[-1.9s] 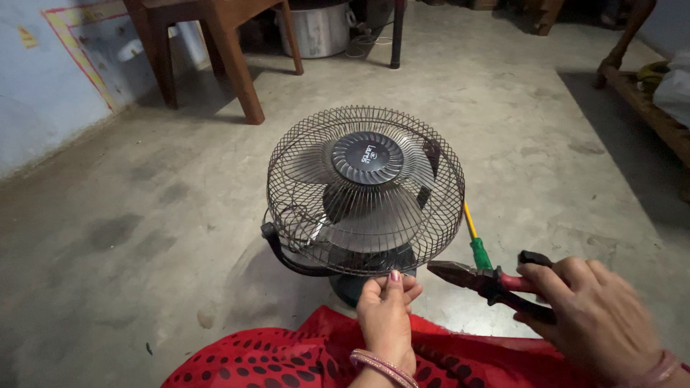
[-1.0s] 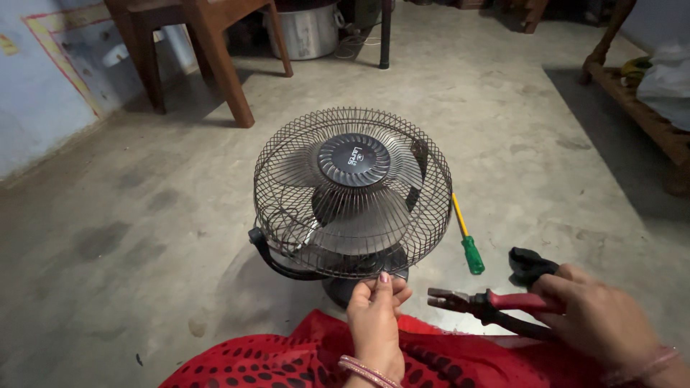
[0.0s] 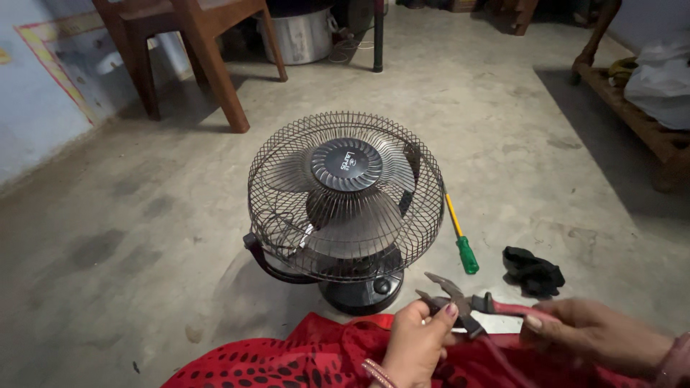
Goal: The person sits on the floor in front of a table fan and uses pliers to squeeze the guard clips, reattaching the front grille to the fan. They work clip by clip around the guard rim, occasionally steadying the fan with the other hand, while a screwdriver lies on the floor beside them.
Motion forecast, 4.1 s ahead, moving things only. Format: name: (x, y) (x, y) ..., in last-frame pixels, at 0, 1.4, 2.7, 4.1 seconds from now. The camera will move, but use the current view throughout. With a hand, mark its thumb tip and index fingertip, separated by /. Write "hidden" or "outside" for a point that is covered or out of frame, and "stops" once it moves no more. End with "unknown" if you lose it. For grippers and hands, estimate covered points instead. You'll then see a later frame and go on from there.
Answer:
red-handled pliers: (474, 313) (448, 271) (439, 322) (449, 300)
left hand: (454, 306)/(454, 313) (369, 298)/(368, 294) (360, 286)/(361, 274) (435, 295)/(424, 287)
right hand: (519, 316)/(530, 336) (466, 277)/(460, 286) (462, 345)/(454, 340) (461, 294)/(447, 297)

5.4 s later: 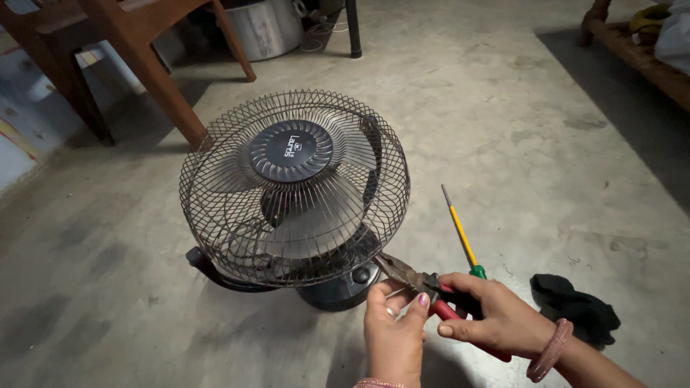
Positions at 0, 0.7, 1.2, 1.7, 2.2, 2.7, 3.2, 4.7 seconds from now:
red-handled pliers: (431, 295) (435, 296) (435, 293) (430, 287) (424, 284) (427, 295) (426, 302) (453, 289)
left hand: (424, 296)/(406, 283) (428, 298)/(410, 284) (425, 299)/(410, 286) (443, 290)/(434, 289) (454, 275)/(440, 288) (439, 284)/(432, 283) (435, 301)/(440, 297) (376, 253)/(379, 255)
right hand: (438, 331)/(428, 289) (442, 331)/(433, 290) (440, 332)/(441, 285) (439, 325)/(451, 280) (454, 333)/(460, 283) (446, 328)/(445, 321) (418, 362)/(414, 361) (442, 308)/(434, 319)

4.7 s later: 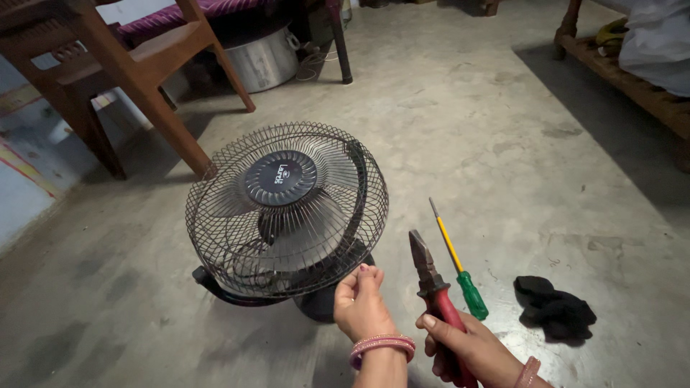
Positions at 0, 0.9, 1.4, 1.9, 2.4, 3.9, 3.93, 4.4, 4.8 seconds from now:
red-handled pliers: (436, 296) (436, 296) (433, 295) (431, 301) (426, 306) (415, 316) stops
left hand: (363, 266)/(367, 268) (360, 271)/(362, 269) (357, 277)/(362, 268) (361, 270)/(364, 270) (363, 274)/(363, 271) (399, 302)/(392, 296) (393, 303)/(384, 296) (335, 286)/(325, 272) (330, 281)/(322, 279)
right hand: (425, 315)/(420, 326) (426, 314)/(425, 326) (426, 317)/(423, 328) (425, 325)/(426, 324) (425, 337)/(420, 326) (435, 325)/(416, 321) (435, 323)/(416, 321) (431, 322)/(416, 323) (426, 323)/(413, 325)

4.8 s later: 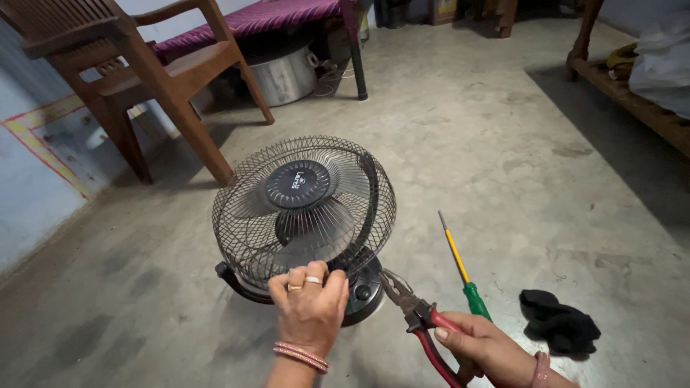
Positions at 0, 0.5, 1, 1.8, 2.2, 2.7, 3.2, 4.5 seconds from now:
red-handled pliers: (424, 320) (424, 321) (418, 327) (414, 342) (377, 371) stops
left hand: (346, 282)/(338, 280) (345, 279)/(336, 284) (345, 281)/(335, 287) (334, 283)/(333, 289) (336, 280)/(335, 285) (337, 281)/(337, 286) (339, 286)/(337, 290) (358, 273)/(362, 264)
right hand: (436, 328)/(423, 331) (438, 325)/(423, 326) (431, 337)/(426, 334) (435, 328)/(441, 327) (383, 273)/(382, 258) (367, 269)/(368, 262) (378, 264)/(379, 264) (374, 268)/(374, 267)

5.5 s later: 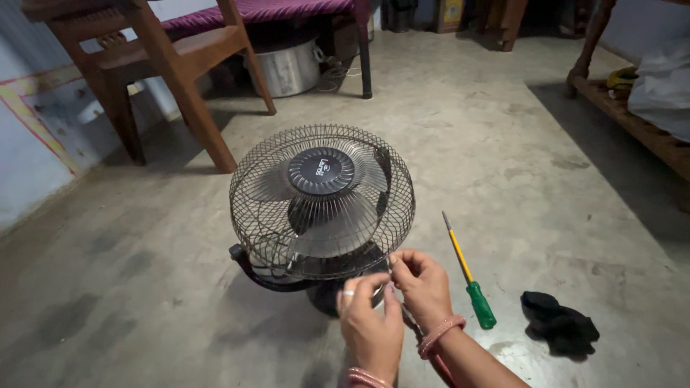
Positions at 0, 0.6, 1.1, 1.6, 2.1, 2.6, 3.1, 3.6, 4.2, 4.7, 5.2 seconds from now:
left hand: (387, 287)/(380, 270) (383, 272)/(386, 262) (378, 263)/(382, 261) stops

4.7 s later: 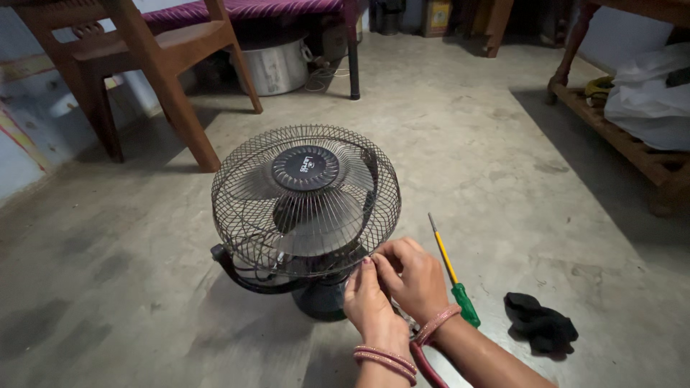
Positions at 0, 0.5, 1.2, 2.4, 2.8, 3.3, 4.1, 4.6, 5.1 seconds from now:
red-handled pliers: (419, 347) (419, 347) (419, 347) (418, 335) (415, 333) (437, 301) (417, 289) (409, 287) (407, 280)
right hand: (377, 259)/(381, 256) (379, 257)/(382, 254) (379, 257)/(381, 255) (419, 352)/(438, 327) (428, 370)/(445, 345) (448, 316)/(447, 317) (457, 274)/(459, 304) (453, 273)/(447, 306) (454, 267)/(451, 305)

